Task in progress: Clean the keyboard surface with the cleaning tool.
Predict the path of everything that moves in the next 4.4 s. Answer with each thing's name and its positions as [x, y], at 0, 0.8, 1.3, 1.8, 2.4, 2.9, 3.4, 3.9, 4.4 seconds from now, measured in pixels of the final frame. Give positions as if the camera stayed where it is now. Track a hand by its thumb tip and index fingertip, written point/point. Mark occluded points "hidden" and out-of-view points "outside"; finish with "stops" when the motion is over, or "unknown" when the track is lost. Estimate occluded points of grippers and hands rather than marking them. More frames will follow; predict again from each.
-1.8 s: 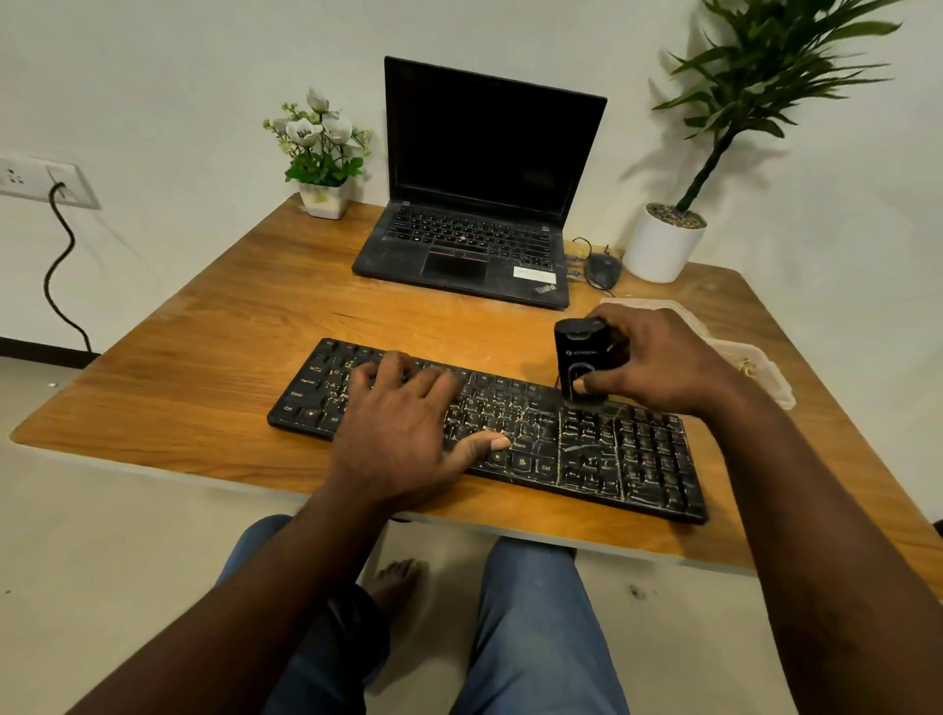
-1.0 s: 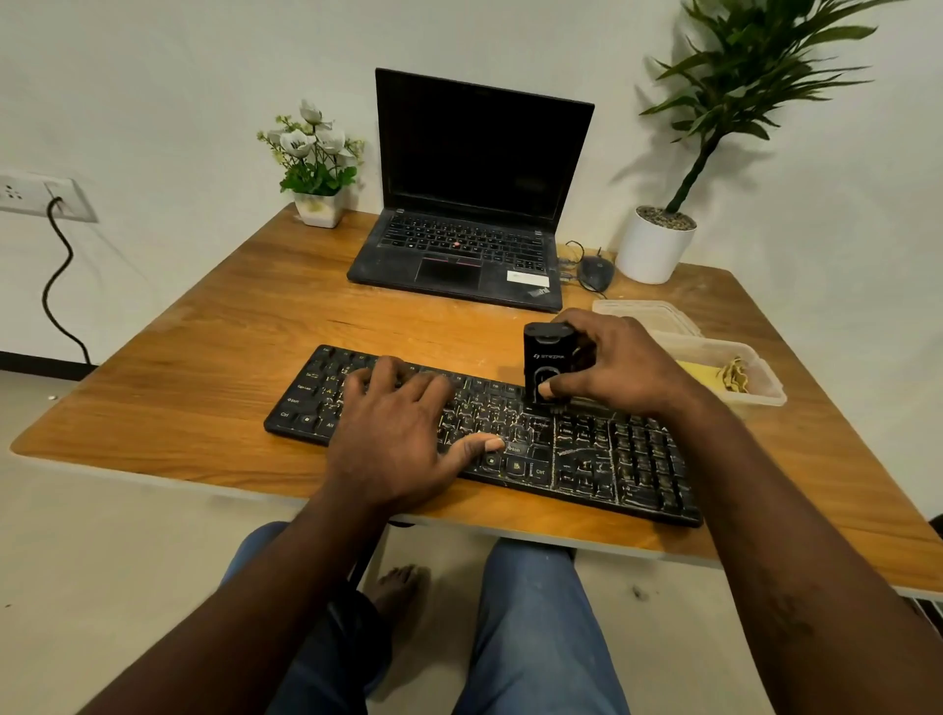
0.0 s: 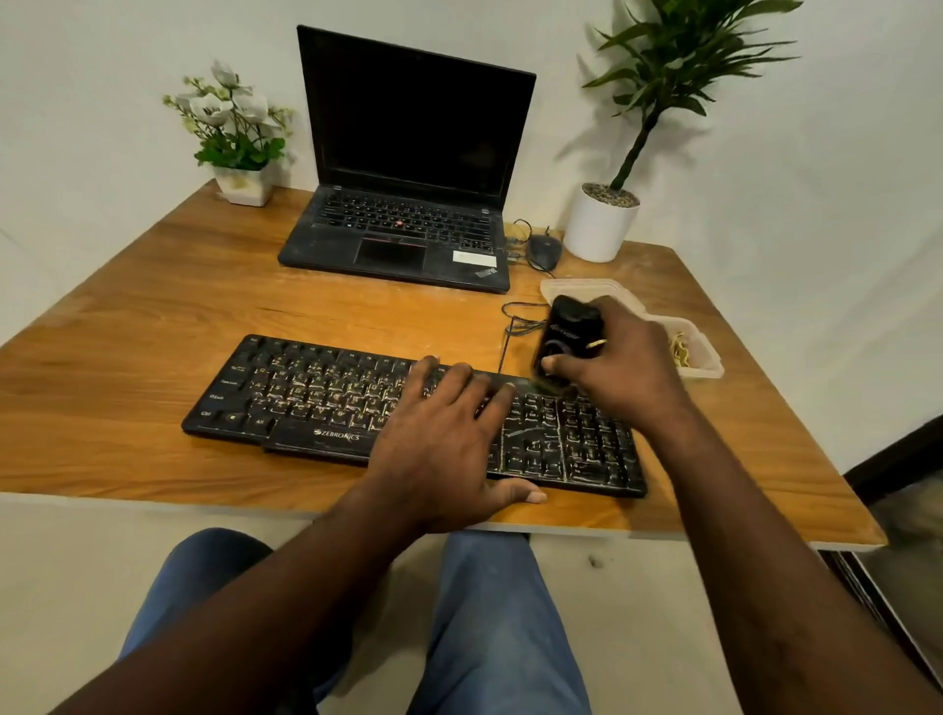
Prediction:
black keyboard cleaning brush: [567, 342] [472, 314] [469, 304] [477, 307] [477, 311] [488, 316] [492, 315] [477, 316] [493, 307]
black full-size keyboard: [417, 410] [360, 384] [370, 385] [372, 385] [364, 385] [362, 383] [355, 386] [346, 385] [343, 383]
left hand: [545, 483]/[508, 375] [480, 432]/[429, 352] [479, 426]/[425, 353] [480, 428]/[426, 354] [477, 428]/[427, 354] [476, 420]/[431, 349] [438, 342]/[427, 344] stops
right hand: [547, 362]/[574, 313] [467, 333]/[478, 285] [461, 322]/[474, 278] [470, 329]/[477, 283] [472, 327]/[479, 278] [482, 338]/[484, 284] [486, 339]/[488, 289] [474, 341]/[474, 293] [485, 331]/[489, 285]

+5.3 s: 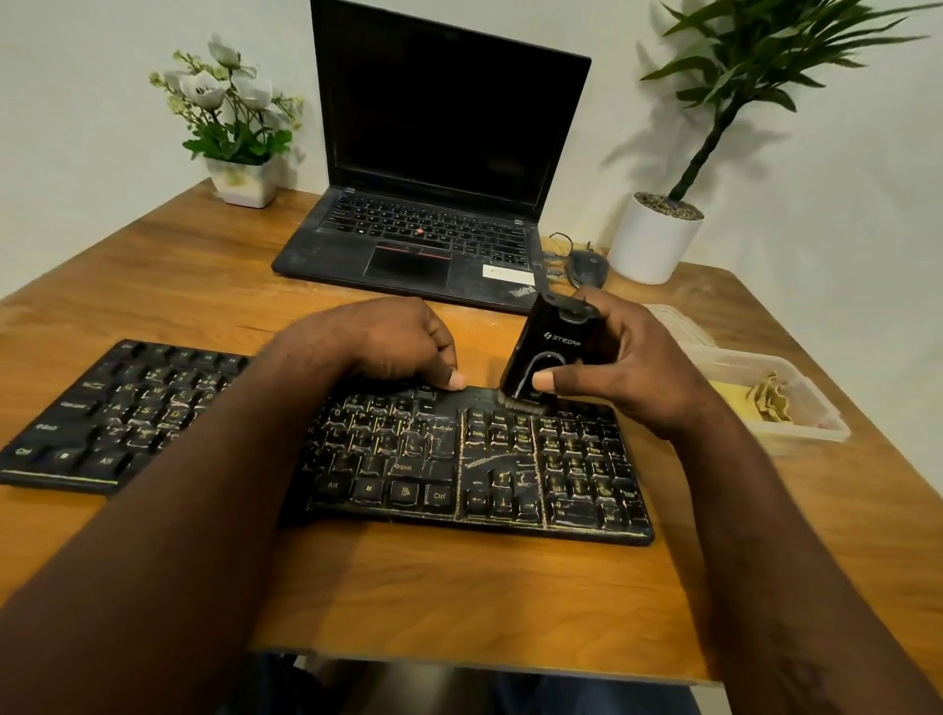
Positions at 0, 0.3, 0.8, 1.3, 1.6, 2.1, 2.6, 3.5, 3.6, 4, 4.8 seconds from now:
black keyboard cleaning brush: [548, 348] [538, 352] [547, 357] [544, 361] [543, 357] [529, 343] [504, 351] [572, 326] [574, 325] [540, 330] [507, 346]
black full-size keyboard: [342, 435] [343, 436] [342, 436] [343, 436] [343, 437] [342, 436] [342, 435] [334, 434] [332, 434] [273, 418] [261, 415]
left hand: [464, 382]/[448, 389] [460, 385]/[445, 391] [463, 382]/[450, 389] [461, 382]/[448, 389] [462, 383]/[449, 388] [459, 383]/[448, 389] [448, 374]/[447, 390] [494, 384]/[466, 397] [487, 389]/[461, 399] [435, 365]/[411, 375] [452, 353]/[433, 362]
right hand: [539, 383]/[545, 319] [530, 392]/[537, 332] [535, 389]/[541, 326] [535, 393]/[546, 336] [534, 392]/[541, 334] [519, 378]/[530, 316] [497, 381]/[505, 322] [554, 357]/[573, 304] [560, 356]/[579, 296] [532, 358]/[533, 292] [497, 375]/[501, 328]

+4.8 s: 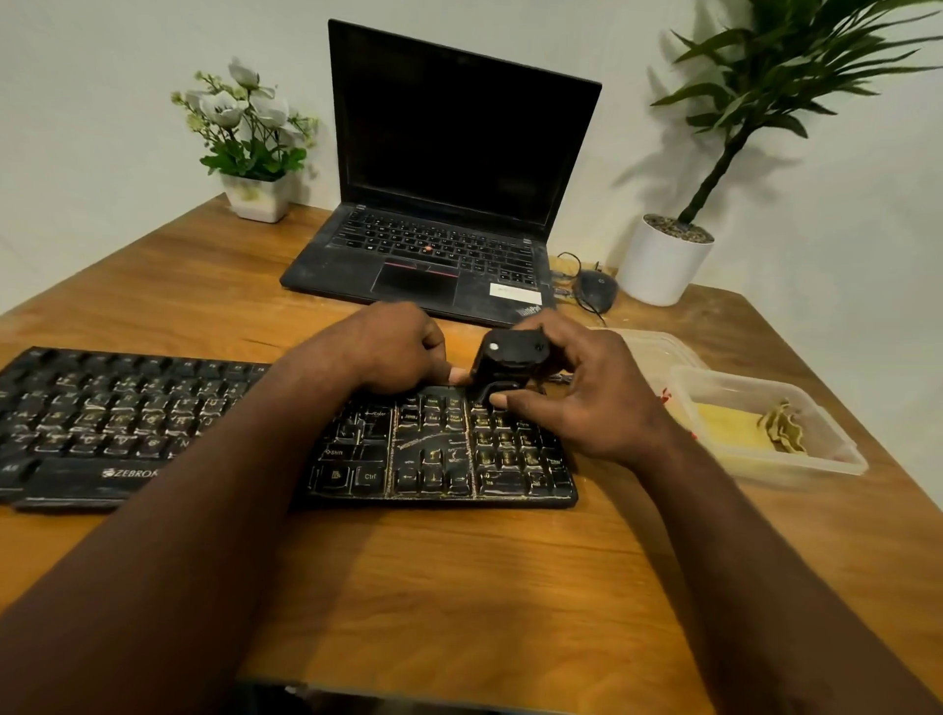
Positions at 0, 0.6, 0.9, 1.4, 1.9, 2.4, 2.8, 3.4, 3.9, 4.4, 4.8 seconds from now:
black keyboard cleaning brush: [511, 367] [563, 354] [518, 364] [538, 348] [527, 350] [527, 350] [513, 363] [527, 339] [536, 340] [526, 344] [556, 342]
left hand: [457, 372]/[436, 381] [464, 375]/[438, 382] [463, 374]/[438, 381] [463, 376]/[441, 381] [470, 387]/[446, 389] [472, 387]/[447, 390] [471, 386]/[447, 389] [454, 381]/[447, 392] [457, 384]/[447, 394] [462, 385]/[447, 393] [468, 386]/[449, 396]
right hand: [501, 396]/[506, 348] [551, 386]/[558, 335] [512, 392]/[514, 346] [528, 376]/[535, 312] [520, 376]/[521, 314] [516, 378]/[519, 316] [505, 392]/[504, 323] [514, 366]/[523, 309] [527, 358]/[538, 312] [522, 362]/[530, 309] [547, 360]/[562, 305]

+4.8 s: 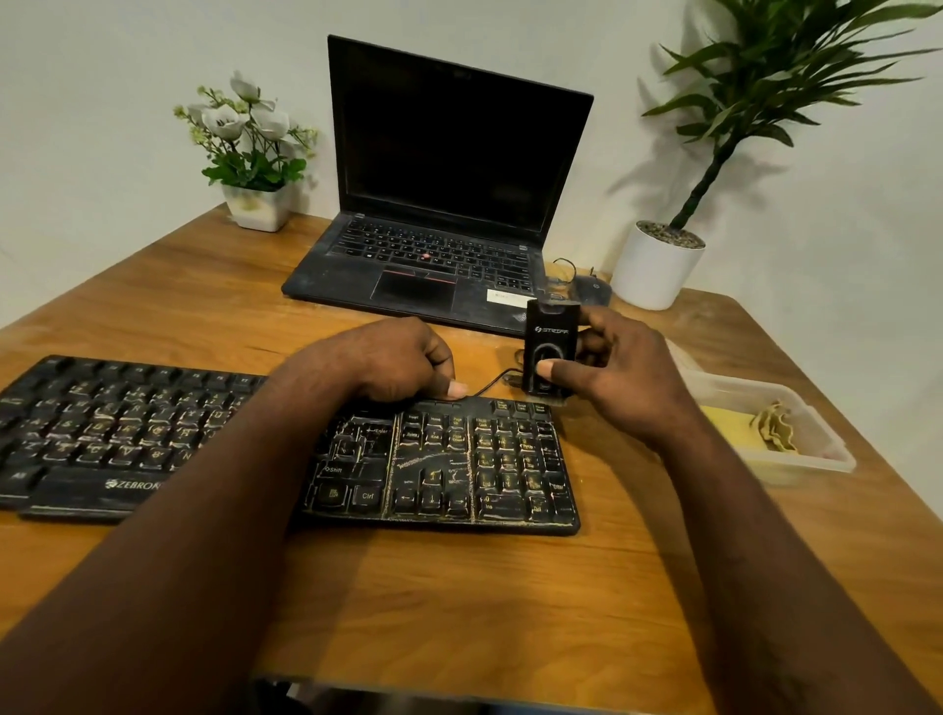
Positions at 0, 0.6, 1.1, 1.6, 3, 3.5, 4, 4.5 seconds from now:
black keyboard cleaning brush: [551, 346] [562, 357] [566, 359] [563, 355] [480, 357] [475, 387] [479, 376] [492, 348]
black full-size keyboard: [268, 444] [262, 432] [263, 428] [264, 428] [265, 429] [265, 429] [265, 429] [283, 411]
left hand: [466, 390]/[447, 400] [447, 378]/[437, 391] [454, 376]/[435, 388] [457, 377]/[436, 389] [445, 375]/[436, 389] [437, 371]/[433, 386] [441, 369]/[431, 384] [453, 346]/[443, 356]
right hand: [543, 364]/[557, 311] [544, 376]/[569, 330] [546, 385]/[569, 338] [544, 378]/[572, 336] [475, 379]/[486, 312] [474, 414]/[472, 356] [476, 403]/[479, 343] [486, 363]/[512, 264]

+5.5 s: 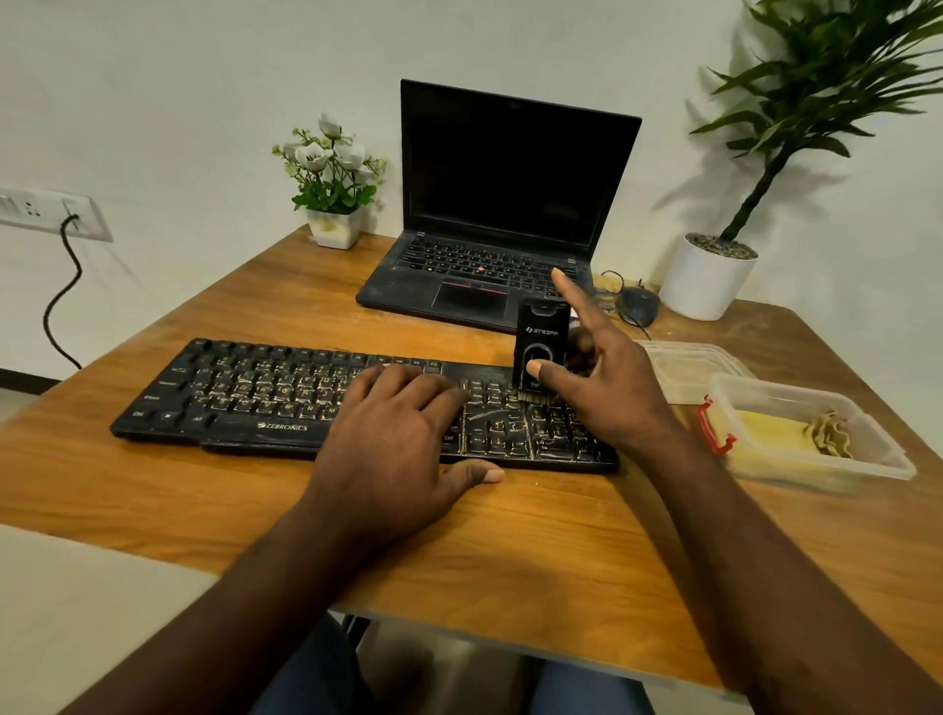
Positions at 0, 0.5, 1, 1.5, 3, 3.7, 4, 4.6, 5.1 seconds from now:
black keyboard cleaning brush: [541, 346] [548, 341] [544, 337] [535, 353] [545, 386] [555, 356] [540, 338] [542, 369] [548, 399]
left hand: [506, 459]/[465, 385] [496, 455]/[463, 409] [499, 452]/[466, 404] [499, 452]/[469, 416] stops
right hand: [534, 362]/[569, 267] [540, 350]/[559, 325] [534, 352]/[556, 316] [531, 381]/[538, 328] [542, 415]/[540, 364] [549, 378]/[556, 338] [530, 359]/[543, 320] [539, 396]/[546, 369] [544, 424]/[539, 363]

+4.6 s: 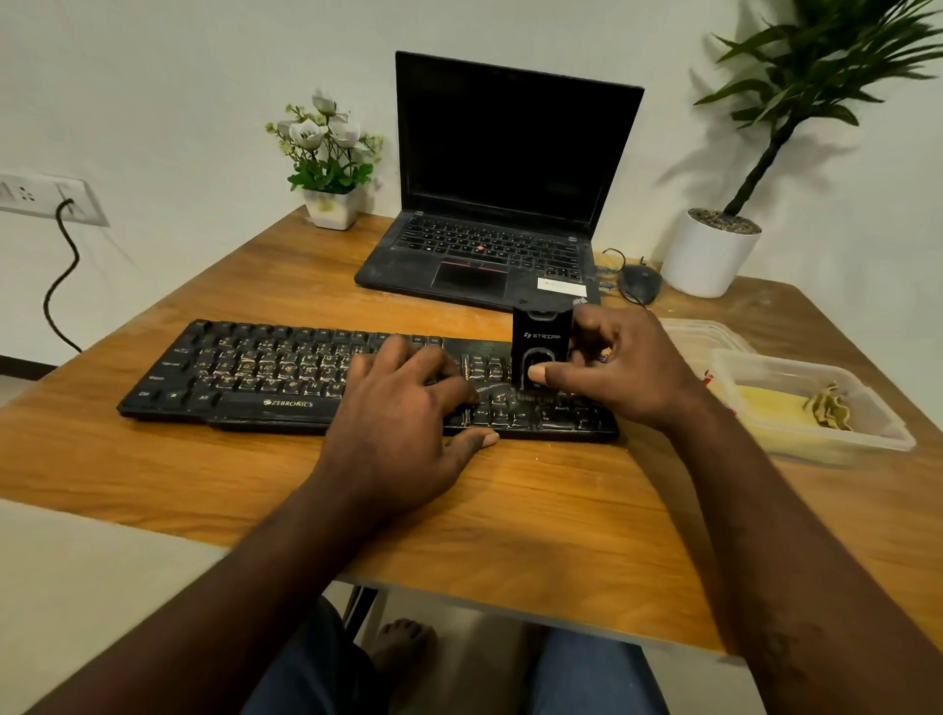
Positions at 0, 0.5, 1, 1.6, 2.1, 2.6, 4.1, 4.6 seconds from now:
black keyboard cleaning brush: [541, 345] [547, 374] [482, 395] [547, 394] [581, 401] [667, 405] [554, 407] [549, 415]
black full-size keyboard: [371, 379] [365, 380] [360, 379] [358, 379] [360, 379] [361, 379] [337, 401] [339, 400]
left hand: [497, 430]/[470, 393] [501, 434]/[473, 392] [476, 435]/[460, 387] [511, 460]/[472, 392] [511, 460]/[470, 396] [513, 451]/[468, 394] [503, 480]/[445, 429] [502, 477]/[446, 428]
right hand: [538, 372]/[545, 345] [543, 398]/[538, 339] [472, 424]/[497, 368] [519, 425]/[554, 391] [545, 419]/[584, 392] [628, 416]/[671, 393] [540, 435]/[568, 362] [538, 440]/[550, 391]

